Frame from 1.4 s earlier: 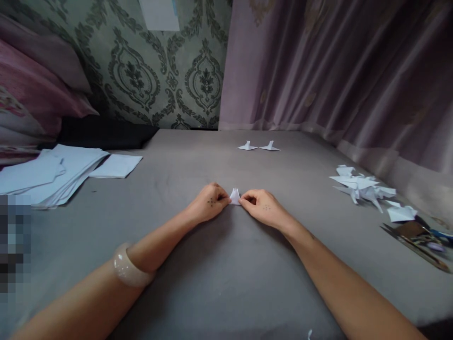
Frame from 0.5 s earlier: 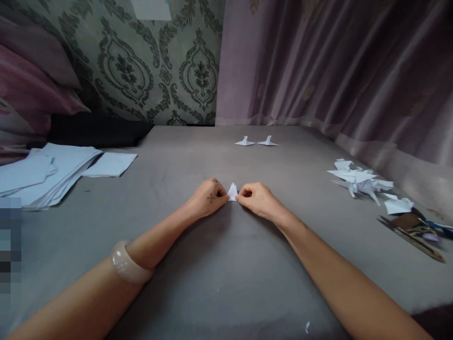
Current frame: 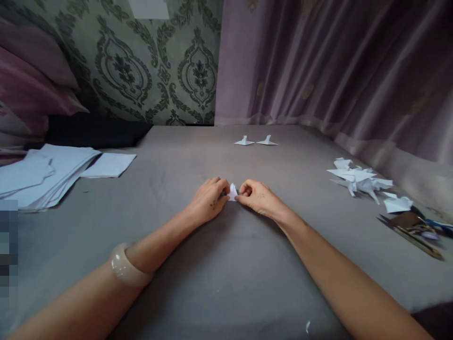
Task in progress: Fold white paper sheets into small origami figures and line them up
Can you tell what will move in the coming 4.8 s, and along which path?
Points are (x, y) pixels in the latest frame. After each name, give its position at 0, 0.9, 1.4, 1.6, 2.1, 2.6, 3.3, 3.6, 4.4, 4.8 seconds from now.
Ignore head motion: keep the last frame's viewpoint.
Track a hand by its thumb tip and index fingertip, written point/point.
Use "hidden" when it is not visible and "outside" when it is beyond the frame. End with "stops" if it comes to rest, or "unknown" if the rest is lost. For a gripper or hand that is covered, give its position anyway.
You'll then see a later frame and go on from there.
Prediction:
small white origami figure: (232, 193) (229, 197) (229, 204) (229, 201) (230, 197) (231, 196) (233, 197) (232, 193) stops
left hand: (226, 196)/(228, 194) (212, 190)/(221, 190) (219, 196)/(227, 198) (219, 195)/(229, 193) (229, 197)/(230, 194) (218, 193)/(225, 182) (233, 196)/(232, 192) (232, 190)/(228, 196) (192, 172)/(198, 167) (215, 191)/(227, 188)
right hand: (238, 199)/(240, 196) (246, 203)/(236, 201) (232, 204)/(234, 200) (232, 199)/(233, 202) (234, 202)/(231, 195) (252, 185)/(247, 180) (250, 188)/(244, 182) (250, 188)/(244, 182) (247, 185)/(245, 182) (242, 193)/(239, 193)

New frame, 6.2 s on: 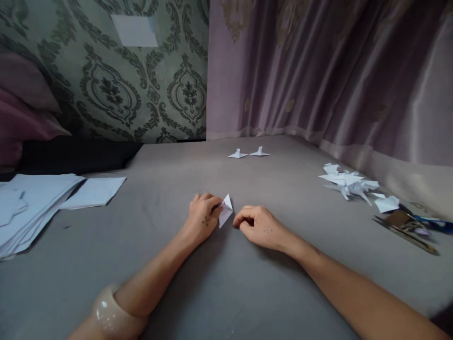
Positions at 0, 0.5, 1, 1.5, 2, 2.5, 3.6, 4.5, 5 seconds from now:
small white origami figure: (226, 211) (226, 211) (232, 215) (233, 216) (233, 217) (234, 217) (234, 217) (225, 206) (228, 206)
left hand: (220, 207)/(225, 210) (214, 215)/(227, 205) (230, 211)/(228, 214) (235, 209)/(233, 214) (235, 209)/(235, 212) (235, 209)/(235, 215) (235, 208)/(236, 212) (208, 202)/(216, 190) (215, 204)/(217, 198)
right hand: (244, 222)/(233, 228) (247, 215)/(235, 214) (247, 209)/(238, 205) (242, 211)/(236, 210) (238, 206)/(234, 211) (236, 207)/(240, 211) (235, 206)/(243, 209) (242, 203)/(247, 210) (243, 203)/(248, 210)

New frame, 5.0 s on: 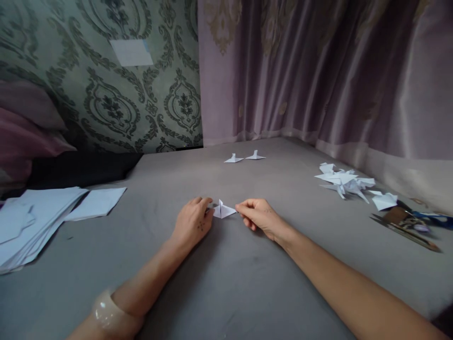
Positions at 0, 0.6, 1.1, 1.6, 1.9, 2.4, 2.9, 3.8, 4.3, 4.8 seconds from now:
small white origami figure: (223, 211) (222, 209) (223, 213) (224, 218) (224, 220) (223, 220) (223, 219) (223, 217) (220, 215) (219, 212)
left hand: (211, 209)/(212, 203) (222, 207)/(221, 197) (223, 205)/(225, 206) (227, 209)/(230, 209) (224, 210)/(228, 219) (222, 212)/(230, 216) (224, 210)/(232, 213) (224, 210)/(229, 212) (222, 207)/(225, 210) (192, 202)/(193, 195)
right hand: (237, 207)/(241, 214) (235, 206)/(234, 210) (231, 208)/(226, 205) (232, 208)/(228, 210) (225, 207)/(227, 213) (227, 207)/(225, 213) (228, 207)/(225, 213) (228, 210)/(233, 213) (230, 208)/(235, 211) (237, 208)/(233, 207)

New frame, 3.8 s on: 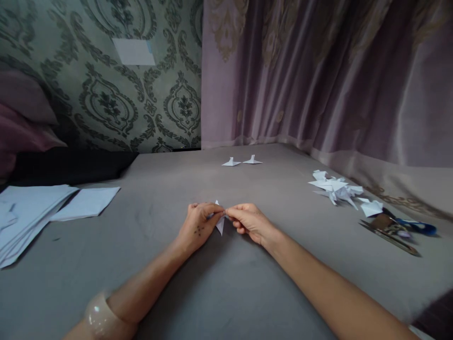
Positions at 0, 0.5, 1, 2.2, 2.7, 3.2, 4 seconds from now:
small white origami figure: (220, 220) (218, 218) (217, 215) (210, 173) (210, 169) (211, 165) (216, 165)
left hand: (222, 213)/(227, 215) (220, 209)/(223, 213) (190, 204)/(191, 197) (180, 201)/(186, 198) (185, 200)/(190, 198) (186, 201)/(192, 200) (212, 169)/(208, 169)
right hand: (226, 213)/(231, 216) (228, 211)/(233, 214) (235, 211)/(230, 210) (217, 175)/(216, 177) unknown

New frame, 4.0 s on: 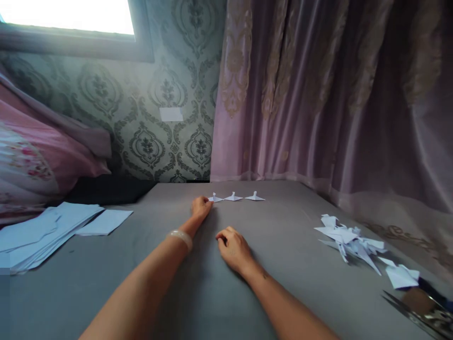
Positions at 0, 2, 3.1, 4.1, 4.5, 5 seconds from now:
square white paper sheet: (105, 222) (105, 222) (114, 216) (150, 198) (199, 224) (203, 249)
right hand: (222, 239)/(215, 240) (215, 244)/(210, 242) (214, 243)/(210, 241) (213, 243)/(211, 240) (217, 225)/(209, 239) (208, 245)/(209, 253)

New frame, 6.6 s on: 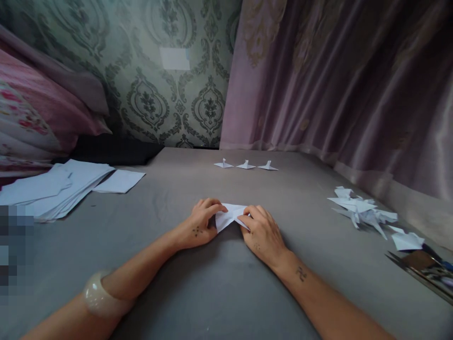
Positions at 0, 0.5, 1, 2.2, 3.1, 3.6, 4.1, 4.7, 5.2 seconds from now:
square white paper sheet: (230, 215) (230, 216) (230, 215) (230, 217) (230, 215) (225, 199) (219, 202) (221, 202) (228, 202)
left hand: (209, 230)/(229, 214) (221, 220)/(224, 224) (220, 214)/(212, 225) (214, 217)/(217, 213) (231, 226)/(226, 222) (226, 200)/(224, 202) (231, 207)/(233, 208) (228, 201)/(237, 204) (214, 190)/(217, 188)
right hand: (243, 221)/(237, 224) (240, 223)/(235, 229) (242, 216)/(248, 228) (247, 217)/(248, 219) (244, 222)/(238, 224) (254, 199)/(244, 206) (232, 217)/(233, 224) (237, 211)/(240, 213) (241, 208)/(244, 210)

